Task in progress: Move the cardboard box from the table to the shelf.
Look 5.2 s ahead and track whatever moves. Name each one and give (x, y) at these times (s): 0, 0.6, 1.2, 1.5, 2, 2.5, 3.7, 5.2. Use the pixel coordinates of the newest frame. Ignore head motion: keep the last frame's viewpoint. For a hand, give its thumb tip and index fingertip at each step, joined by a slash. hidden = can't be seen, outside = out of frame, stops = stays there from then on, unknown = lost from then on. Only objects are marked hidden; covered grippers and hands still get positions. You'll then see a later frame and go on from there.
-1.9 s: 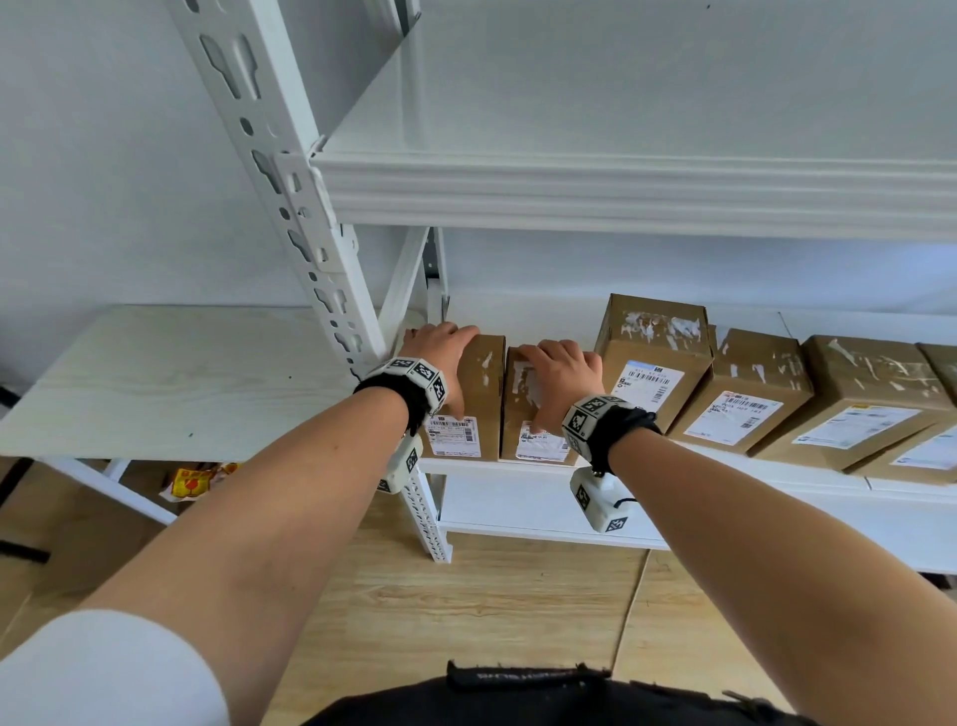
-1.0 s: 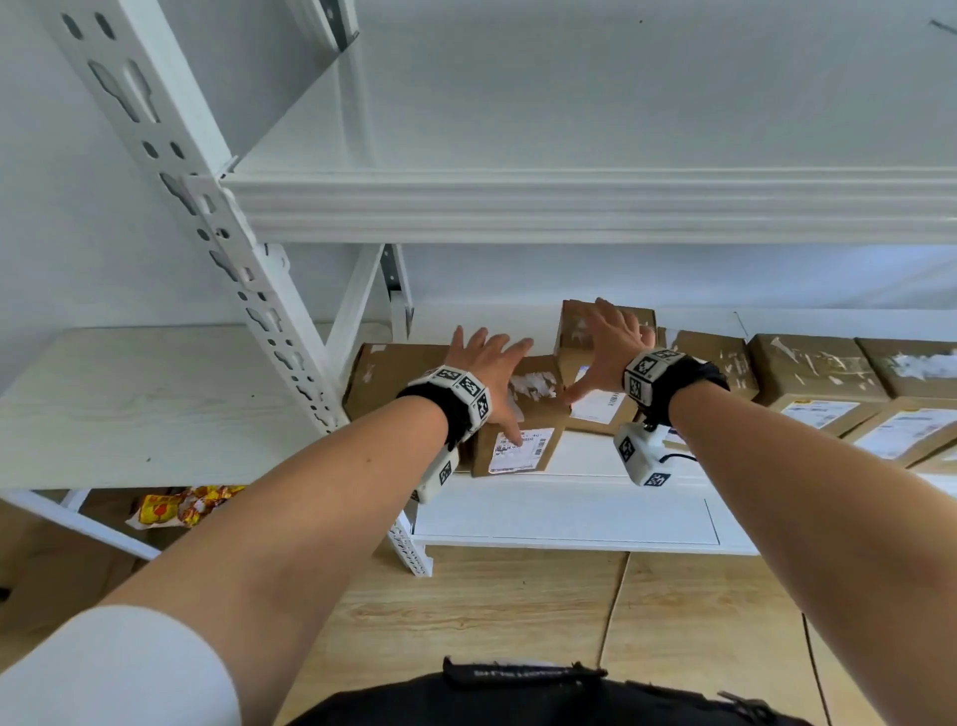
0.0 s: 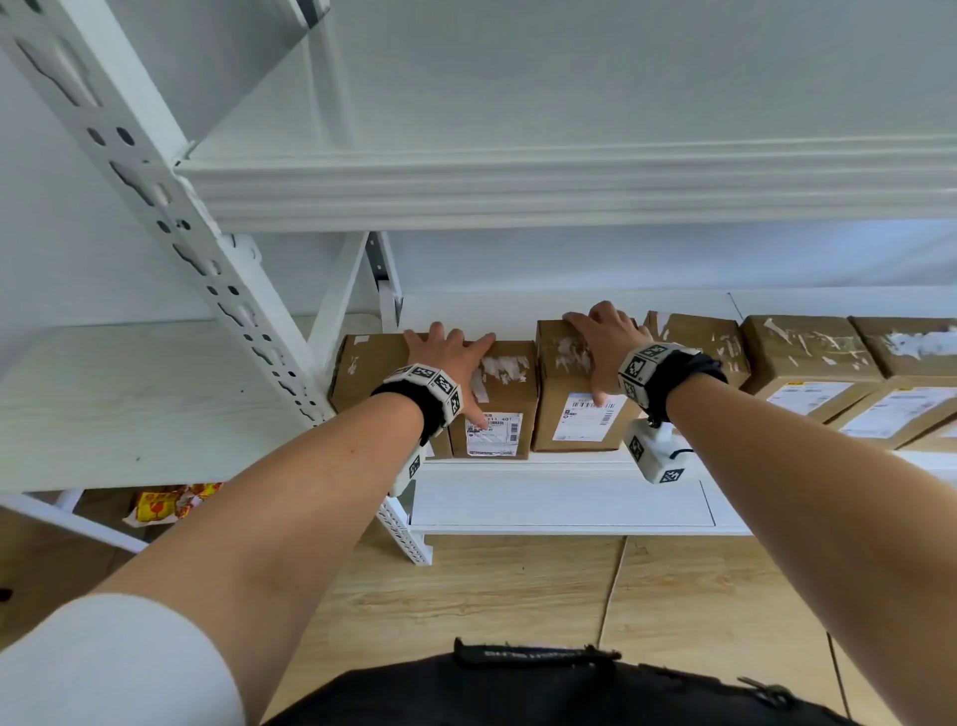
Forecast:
small cardboard box with white label: (700, 352) (700, 352) (700, 352) (700, 352) (700, 352) (718, 371) (705, 401) (674, 394)
cardboard box with tape streaks: (804, 368) (804, 368) (804, 368) (804, 368) (804, 368) (777, 379) (783, 399) (780, 379)
narrow cardboard box with white label: (942, 431) (942, 431) (942, 431) (942, 431) (942, 431) (942, 431) (942, 431) outside
left hand: (488, 428)/(491, 336) (482, 434)/(483, 340) (485, 434)/(479, 340) (513, 433)/(494, 321) (674, 406)/(650, 308) (712, 401)/(716, 315) (712, 427)/(705, 339) (924, 418)/(904, 323)
right hand: (598, 408)/(570, 317) (598, 425)/(580, 330) (599, 417)/(566, 328) (562, 446)/(565, 324) (700, 428)/(696, 307) (805, 402)/(780, 309) (802, 424)/(773, 330) outside

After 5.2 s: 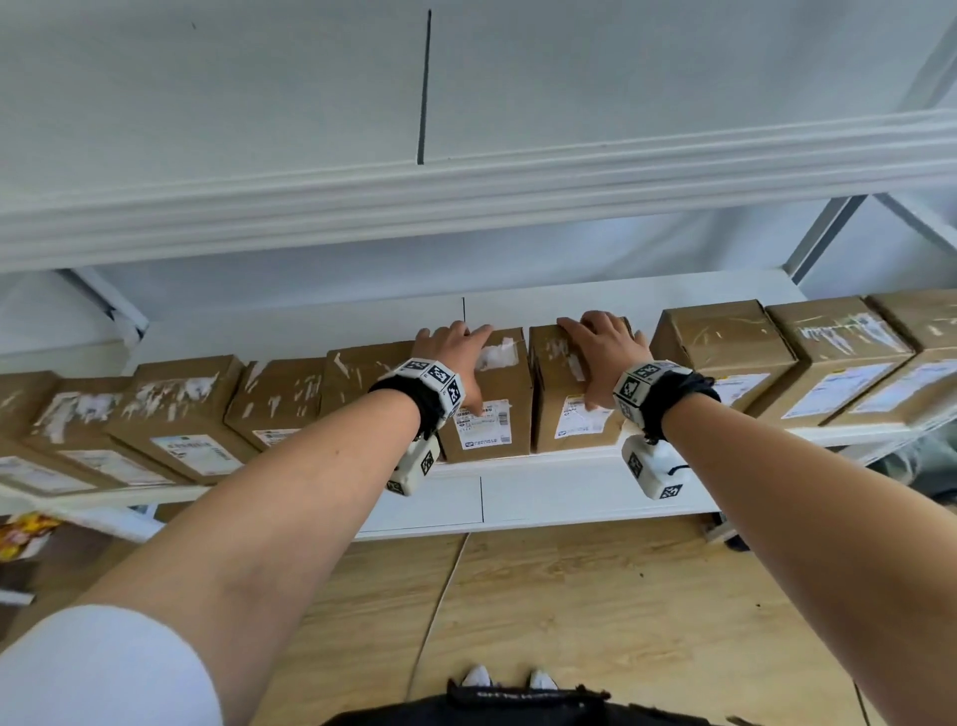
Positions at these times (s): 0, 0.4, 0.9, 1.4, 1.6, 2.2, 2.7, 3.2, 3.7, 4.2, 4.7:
cardboard box with large white patch: (487, 392) (475, 377) stops
narrow cardboard box with white label: (576, 389) (569, 385) (564, 385) (576, 369) stops
plain-topped cardboard box: (722, 356) (722, 356) (722, 356) (722, 356) (722, 356) (695, 369) (680, 376) (687, 375) (697, 377) (696, 360) (696, 360)
cardboard box with white streaks: (830, 359) (830, 359) (830, 359) (830, 359) (830, 359) (757, 366) (749, 367) (757, 368) (768, 371) (804, 371) (793, 371)
cardboard box with yellow-marked label: (915, 356) (915, 356) (915, 356) (915, 356) (915, 356) (915, 356) (915, 356) (915, 356) (915, 356) (894, 361) (862, 357)
left hand: (483, 417)/(487, 327) (478, 414)/(456, 323) (457, 418)/(432, 325) (606, 384)/(583, 286) (690, 387)/(672, 290) (697, 392)/(717, 305) (671, 401)/(696, 316) (672, 401)/(696, 318) (695, 407)/(698, 310) (815, 385)/(821, 296) (791, 389)/(801, 314)
right hand: (591, 408)/(564, 319) (561, 411)/(552, 314) (527, 376)/(568, 321) (629, 291)/(648, 275) (752, 288)/(777, 266) (795, 323)/(818, 298) (765, 327)/(801, 301) (739, 337)/(807, 304) (746, 336)/(809, 308) (909, 320)/outside (856, 342)/(900, 321)

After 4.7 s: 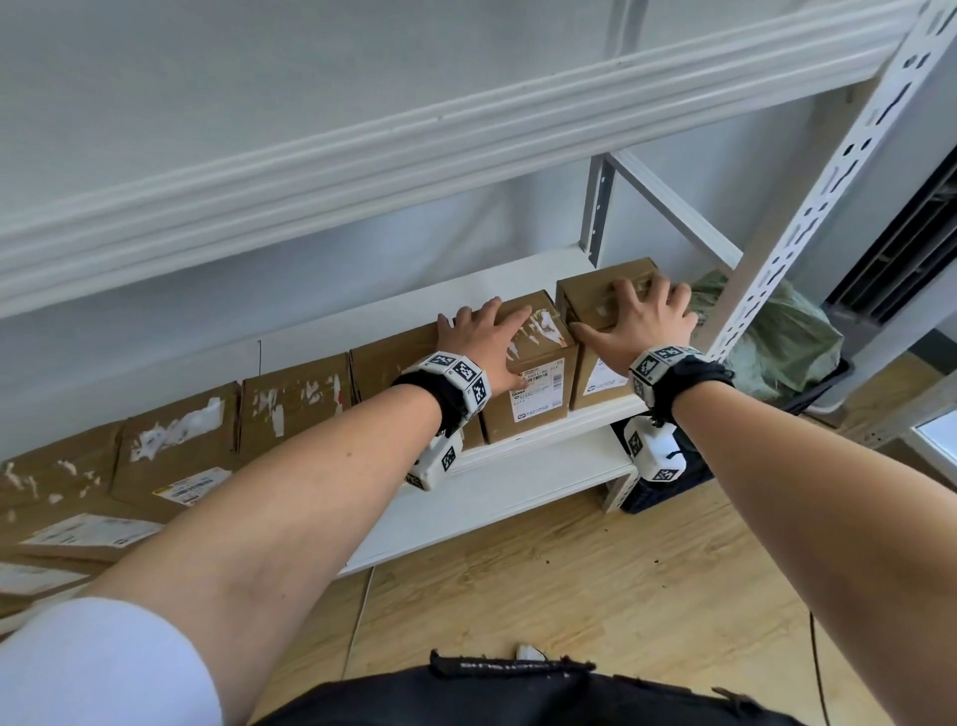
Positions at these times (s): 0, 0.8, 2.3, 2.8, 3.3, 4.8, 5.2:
left hand: (526, 387)/(525, 307) (521, 390)/(523, 310) (340, 373)/(305, 327) (232, 417)/(202, 384) (224, 429)/(201, 391) outside outside
right hand: (574, 326)/(618, 294) (582, 325)/(616, 276) (383, 354)/(411, 315) (278, 404)/(314, 352) (275, 409)/(309, 356) outside outside

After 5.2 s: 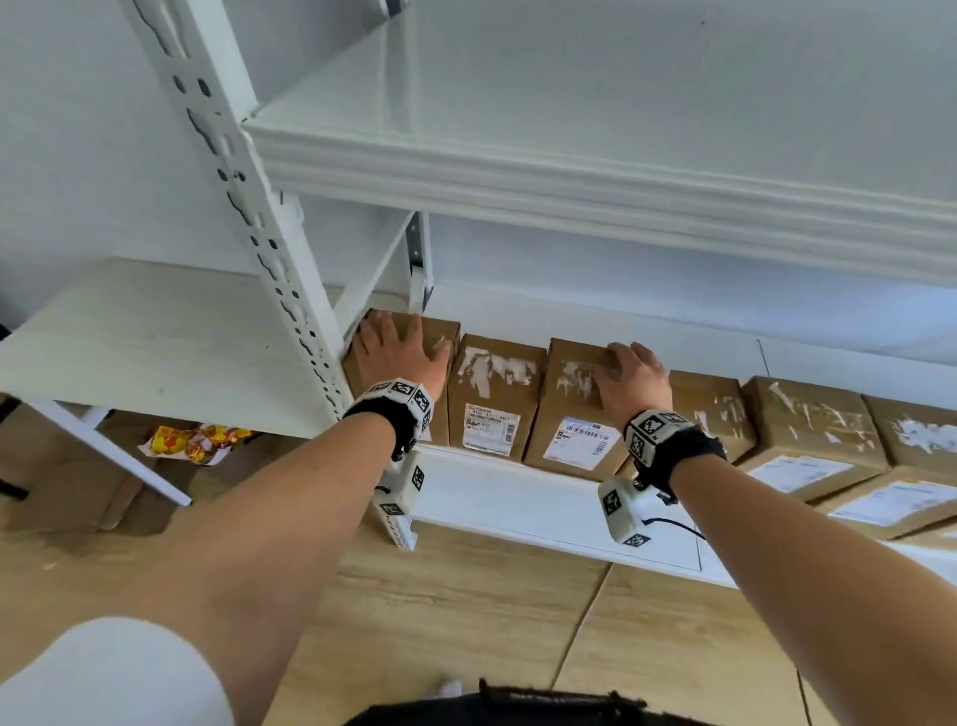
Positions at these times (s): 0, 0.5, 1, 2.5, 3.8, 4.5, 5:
tall cardboard box with white label: (583, 410) (584, 410) (601, 398) (601, 398) (601, 398) hidden hidden
left hand: (444, 339)/(413, 313) (467, 329)/(434, 298) (690, 362)/(651, 298) outside/(945, 380) outside outside outside
right hand: (599, 368)/(611, 347) (601, 359)/(611, 335) (757, 363)/(784, 340) outside outside outside outside

